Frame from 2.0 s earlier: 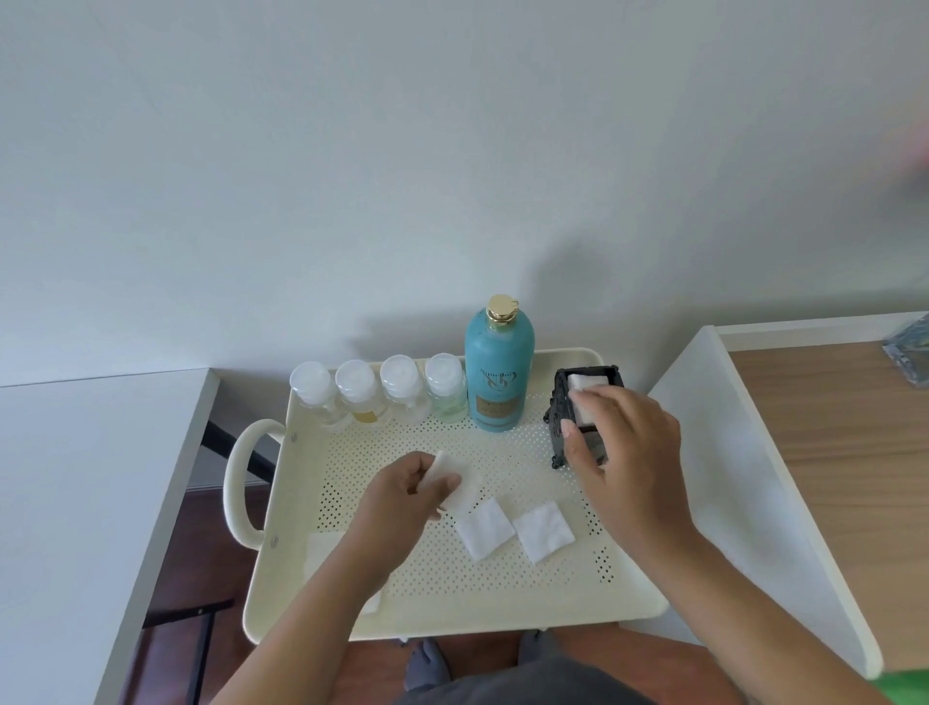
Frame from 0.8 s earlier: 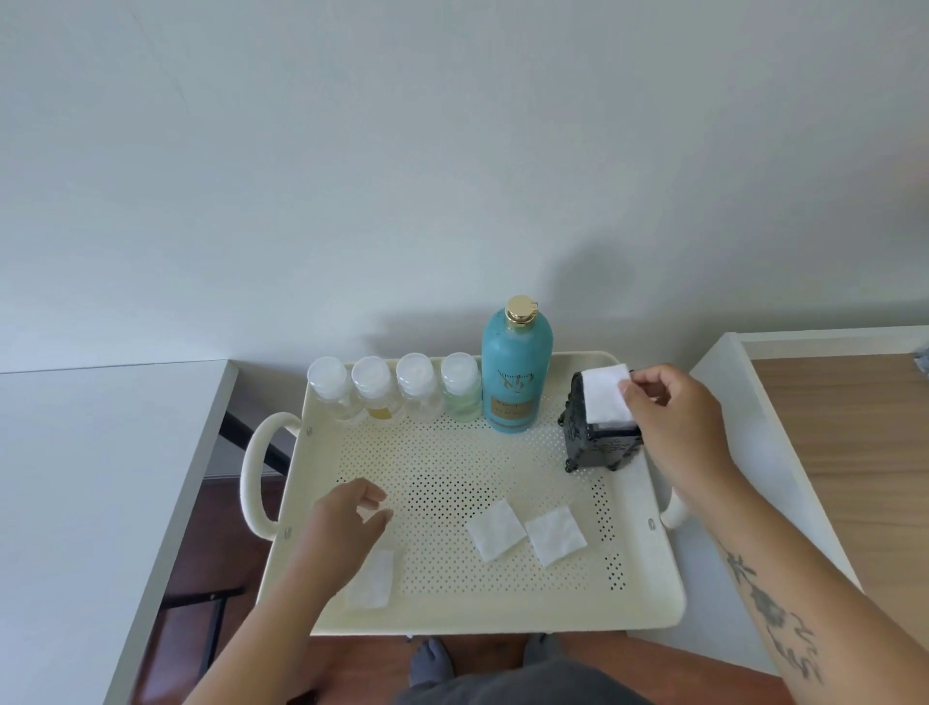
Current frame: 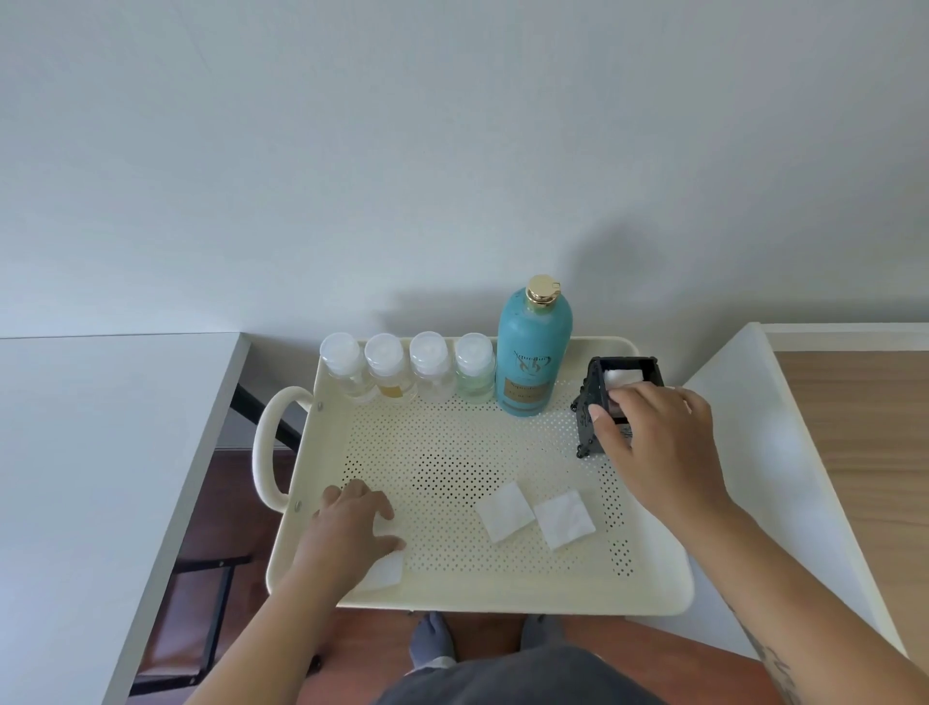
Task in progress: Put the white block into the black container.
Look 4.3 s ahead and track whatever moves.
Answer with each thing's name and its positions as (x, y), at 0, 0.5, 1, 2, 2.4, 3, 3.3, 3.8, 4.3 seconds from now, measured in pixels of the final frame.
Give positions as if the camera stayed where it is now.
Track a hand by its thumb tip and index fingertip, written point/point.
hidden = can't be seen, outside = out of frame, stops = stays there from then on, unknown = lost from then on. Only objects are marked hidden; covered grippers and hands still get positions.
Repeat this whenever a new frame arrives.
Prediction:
white square cotton pad: (383, 568) (404, 527) (501, 478) (631, 384) (620, 379) (622, 379) (625, 379) (632, 369) hidden
white square cotton pad: (358, 520) (358, 520) (358, 520) (358, 520) (375, 529) (477, 449) (541, 399) (604, 377) (632, 373)
left hand: (403, 535)/(392, 514) (414, 510)/(409, 509) (499, 449)/(498, 447) (358, 514)/(369, 499) (376, 496)/(376, 500) (455, 429)/(457, 427) (504, 404)/(503, 392) (564, 408)/(559, 405) (505, 475)/(502, 459)
right hand: (602, 409)/(613, 411) (609, 405)/(616, 405) (506, 476)/(507, 473) (647, 390)/(657, 379) (614, 401)/(618, 400) (593, 410)/(608, 414) (610, 401)/(612, 386) (613, 395)/(607, 395) (642, 373)/(640, 374)

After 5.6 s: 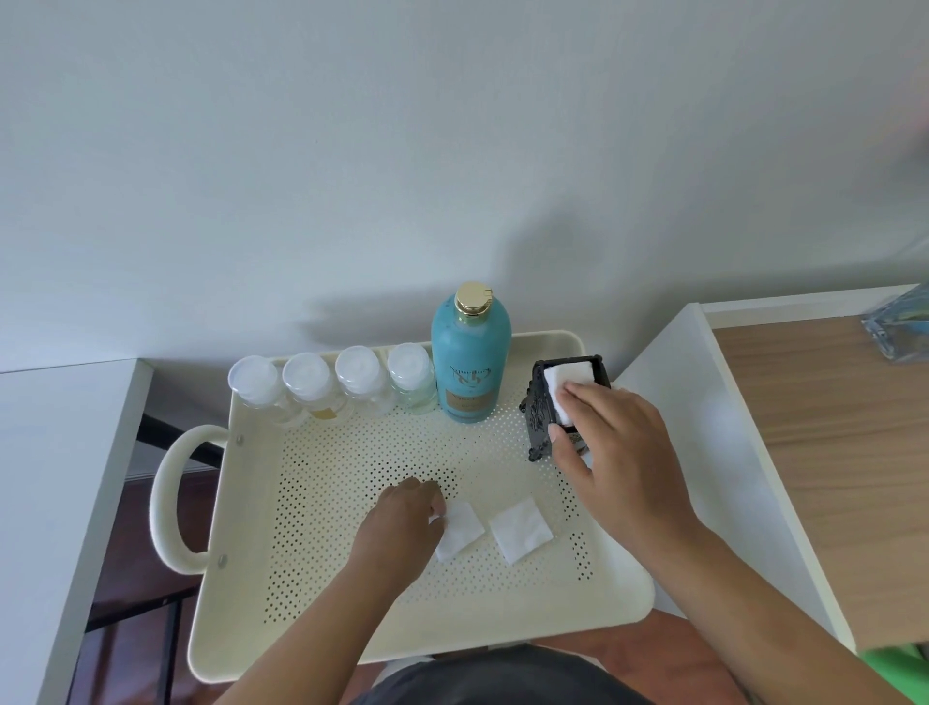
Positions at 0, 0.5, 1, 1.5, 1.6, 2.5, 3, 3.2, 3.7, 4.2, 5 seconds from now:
white square cotton pad: (457, 529) (457, 530) (484, 495) (533, 447) (542, 447) (576, 390) (572, 384) (569, 382) (569, 384) (581, 380) hidden
white square cotton pad: (520, 531) (520, 531) (520, 531) (520, 531) (520, 531) (520, 531) (523, 532) (523, 532) (508, 480) (553, 420) (580, 391)
left hand: (437, 508)/(443, 505) (441, 508)/(442, 501) (454, 493)/(451, 492) (511, 455)/(516, 450) (519, 455)/(524, 450) (509, 529)/(496, 505) (509, 520)/(500, 508) (500, 518)/(500, 512) (484, 485)/(481, 482) (525, 430)/(523, 424) (460, 494)/(439, 456)
right hand: (559, 426)/(565, 398) (542, 426)/(558, 417) (546, 432)/(558, 402) (569, 444)/(572, 436) (566, 442)/(567, 436) (600, 379)/(610, 352) (552, 436)/(560, 403) (542, 434)/(557, 416) (540, 432)/(553, 419) (570, 417)/(574, 405) (590, 382)/(605, 365)

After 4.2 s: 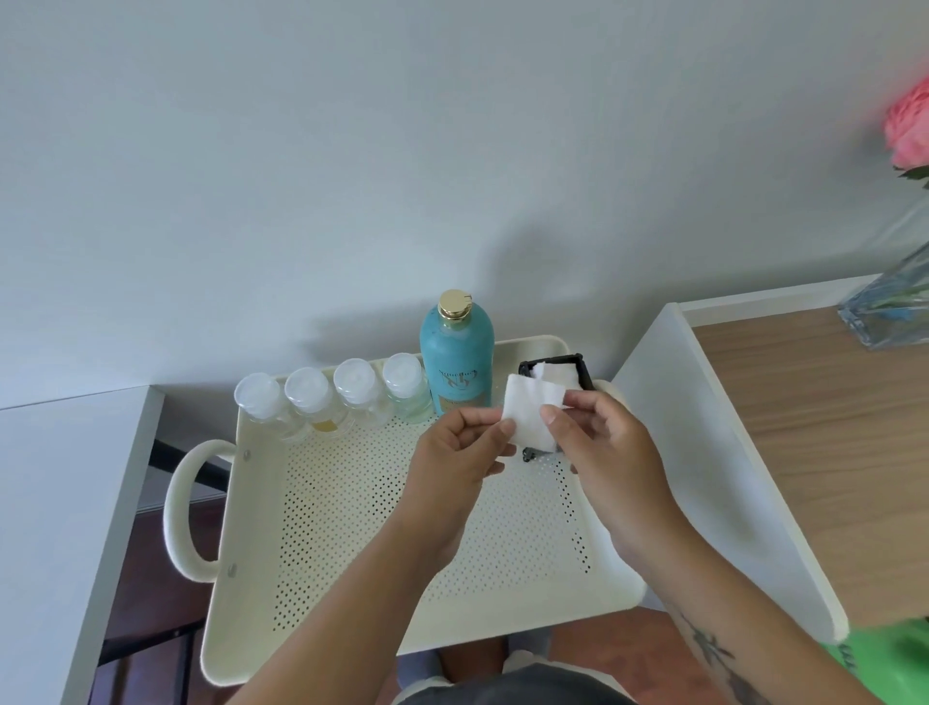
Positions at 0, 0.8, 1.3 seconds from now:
white square cotton pad: (533, 411) (561, 386) (552, 379)
left hand: (509, 424)/(507, 419) (457, 496)/(436, 461) (429, 495)/(389, 450)
right hand: (549, 408)/(553, 398) (569, 378)/(583, 361) (533, 441)/(548, 392)

